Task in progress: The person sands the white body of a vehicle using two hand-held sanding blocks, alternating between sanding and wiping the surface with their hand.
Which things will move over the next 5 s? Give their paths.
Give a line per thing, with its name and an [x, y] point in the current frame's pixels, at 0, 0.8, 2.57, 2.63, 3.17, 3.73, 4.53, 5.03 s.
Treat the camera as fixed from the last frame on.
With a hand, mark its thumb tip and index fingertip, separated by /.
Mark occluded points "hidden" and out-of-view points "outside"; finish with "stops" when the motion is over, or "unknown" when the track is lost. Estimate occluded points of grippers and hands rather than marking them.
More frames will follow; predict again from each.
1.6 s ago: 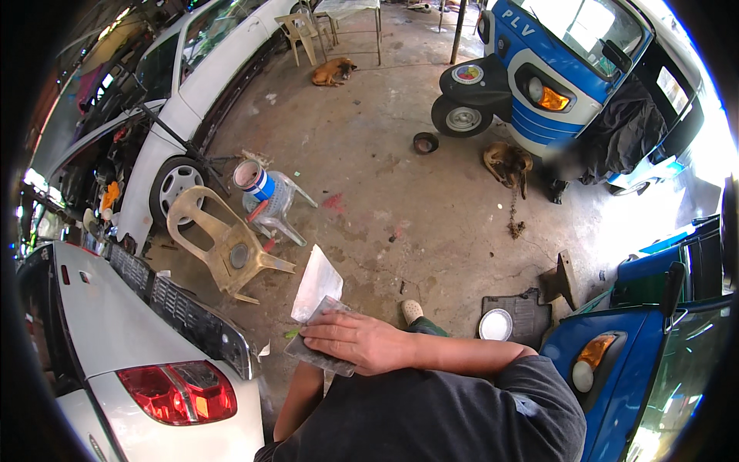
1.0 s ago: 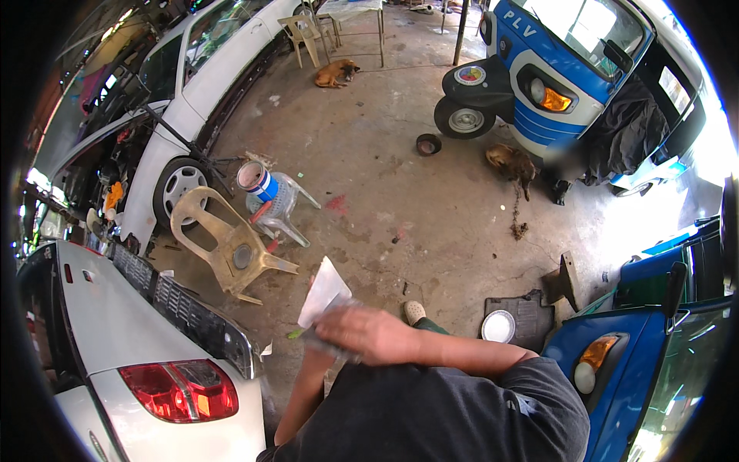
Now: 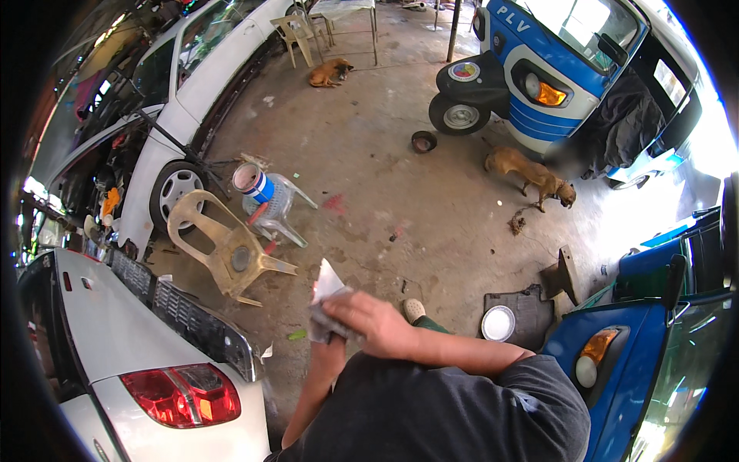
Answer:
pale gray flat sanding plate: [327, 286] [328, 292] [327, 290] [323, 289] [334, 299] [343, 310] [338, 303] [334, 282]
dark gray flat sanding plate: [334, 319] [334, 334] [335, 318] [332, 330] [351, 300] [357, 286] [354, 296] [344, 315]
left hand: [347, 324]/[329, 292] [352, 327]/[339, 294] [344, 318]/[332, 291] [339, 320]/[329, 293] [348, 319]/[338, 288] [357, 314]/[346, 288] [358, 314]/[340, 283] [345, 316]/[337, 285]
right hand: [353, 334]/[327, 309] [356, 339]/[331, 317] [355, 323]/[335, 302] [351, 339]/[328, 321] [359, 316]/[343, 292] [360, 301]/[348, 276] [359, 309]/[348, 282] [351, 320]/[340, 300]

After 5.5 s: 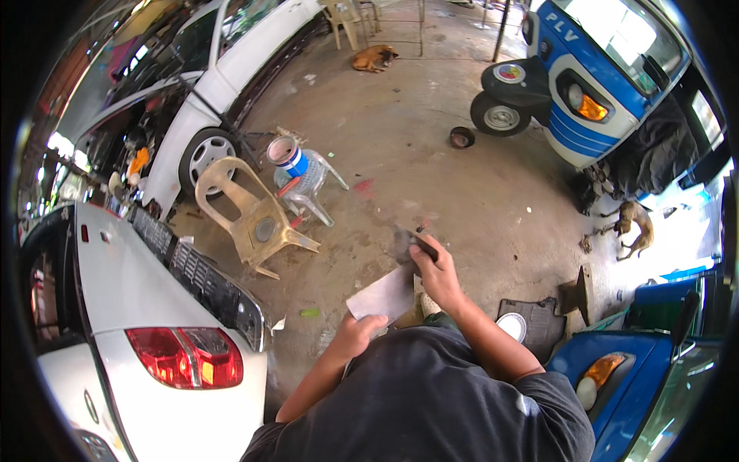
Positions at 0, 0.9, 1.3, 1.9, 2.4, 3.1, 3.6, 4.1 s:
pale gray flat sanding plate: [382, 297] [358, 300] [367, 283] [375, 284] [366, 250] [372, 274] [334, 295] [395, 224]
dark gray flat sanding plate: [415, 246] [376, 285] [382, 269] [428, 240] [404, 295] [417, 267] [489, 283] [377, 255]
left hand: [380, 319]/[382, 289] [356, 287]/[349, 263] [381, 296]/[378, 270] [377, 298]/[380, 289] [364, 270]/[366, 251] [345, 285]/[359, 270] [324, 299]/[302, 271] [376, 272]/[378, 260]
right hand: [413, 252]/[409, 243] [384, 297]/[378, 274] [383, 293]/[372, 266] [435, 217]/[442, 205] [408, 267]/[411, 252] [424, 269]/[422, 261] [489, 280]/[495, 276] [403, 267]/[393, 271]

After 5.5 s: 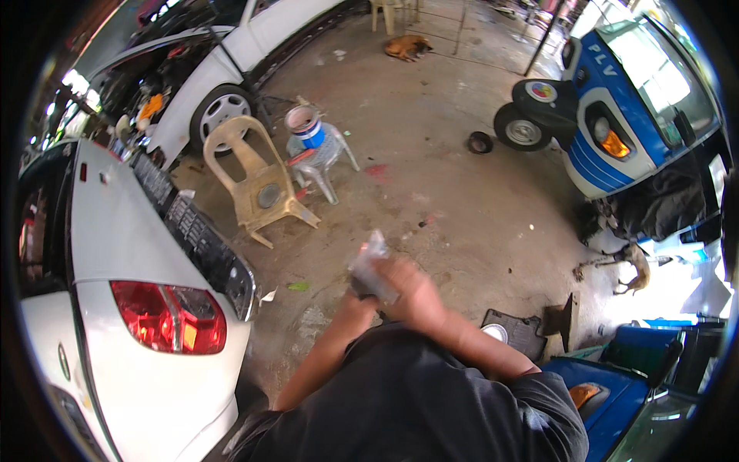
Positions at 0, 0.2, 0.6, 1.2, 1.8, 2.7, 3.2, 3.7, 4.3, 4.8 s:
pale gray flat sanding plate: [374, 275] [374, 257] [354, 269] [376, 255] [373, 263] [368, 276] [378, 246] [406, 266] [402, 244] [418, 245]
dark gray flat sanding plate: [363, 286] [361, 280] [351, 286] [357, 278] [373, 277] [363, 250] [362, 278] [365, 272] [384, 288] [367, 285]
left hand: [377, 294]/[367, 251] [377, 291]/[349, 249] [367, 295]/[351, 249] [366, 293]/[344, 244] [369, 291]/[346, 249] [372, 284]/[355, 248] [372, 289]/[356, 247] [356, 266]/[340, 246] [386, 307]/[389, 267] [342, 280]/[353, 272]
right hand: [386, 301]/[368, 274] [382, 289]/[368, 260] [372, 287]/[363, 258] [373, 276]/[375, 251] [398, 252]/[399, 230] [377, 298]/[365, 273] [379, 285]/[374, 258] [413, 268]/[399, 255] [405, 256]/[404, 233] [432, 254]/[427, 238]

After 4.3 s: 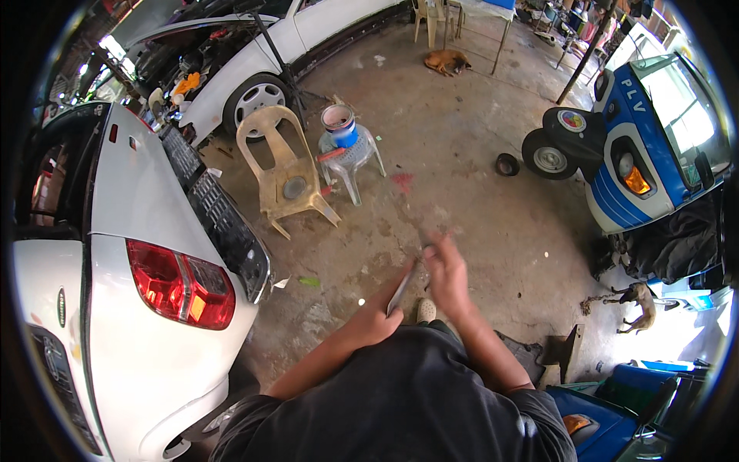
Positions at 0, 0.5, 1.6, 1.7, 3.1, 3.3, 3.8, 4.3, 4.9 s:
pale gray flat sanding plate: [425, 248] [440, 251] [460, 278] [459, 279] [490, 262] [486, 260] [426, 270] [366, 258] [395, 256]
dark gray flat sanding plate: [401, 289] [385, 284] [424, 263] [423, 265] [463, 242] [459, 237] [433, 227] [449, 275] [402, 266]
left hand: [399, 307]/[408, 270] [362, 275]/[373, 269] [387, 264]/[401, 261] [385, 260]/[399, 258] [388, 263]/[394, 250] [402, 269]/[401, 250] [409, 272]/[417, 266] [347, 261]/[361, 246] [400, 281]/[385, 241]
right hand: [426, 261]/[427, 238] [453, 261]/[450, 246] [472, 256]/[463, 251] [470, 257]/[462, 253] [509, 247]/[502, 242] [506, 246]/[498, 239] [464, 247]/[452, 243] [447, 277]/[461, 273] [409, 292]/[400, 261]

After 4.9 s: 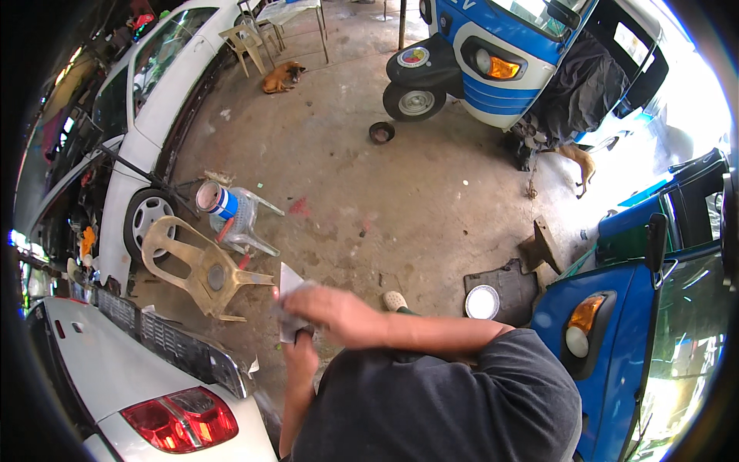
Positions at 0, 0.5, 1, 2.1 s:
pale gray flat sanding plate: [292, 300] [301, 323] [300, 309] [281, 217]
dark gray flat sanding plate: [294, 310] [305, 283] [307, 290] [321, 235]
left hand: [308, 319]/[279, 292] [308, 324]/[295, 301] [317, 320]/[299, 293] [284, 244]/[285, 234]
right hand: [317, 325]/[288, 308] [308, 296]/[296, 272] [311, 309]/[294, 290] [311, 207]/[308, 206]

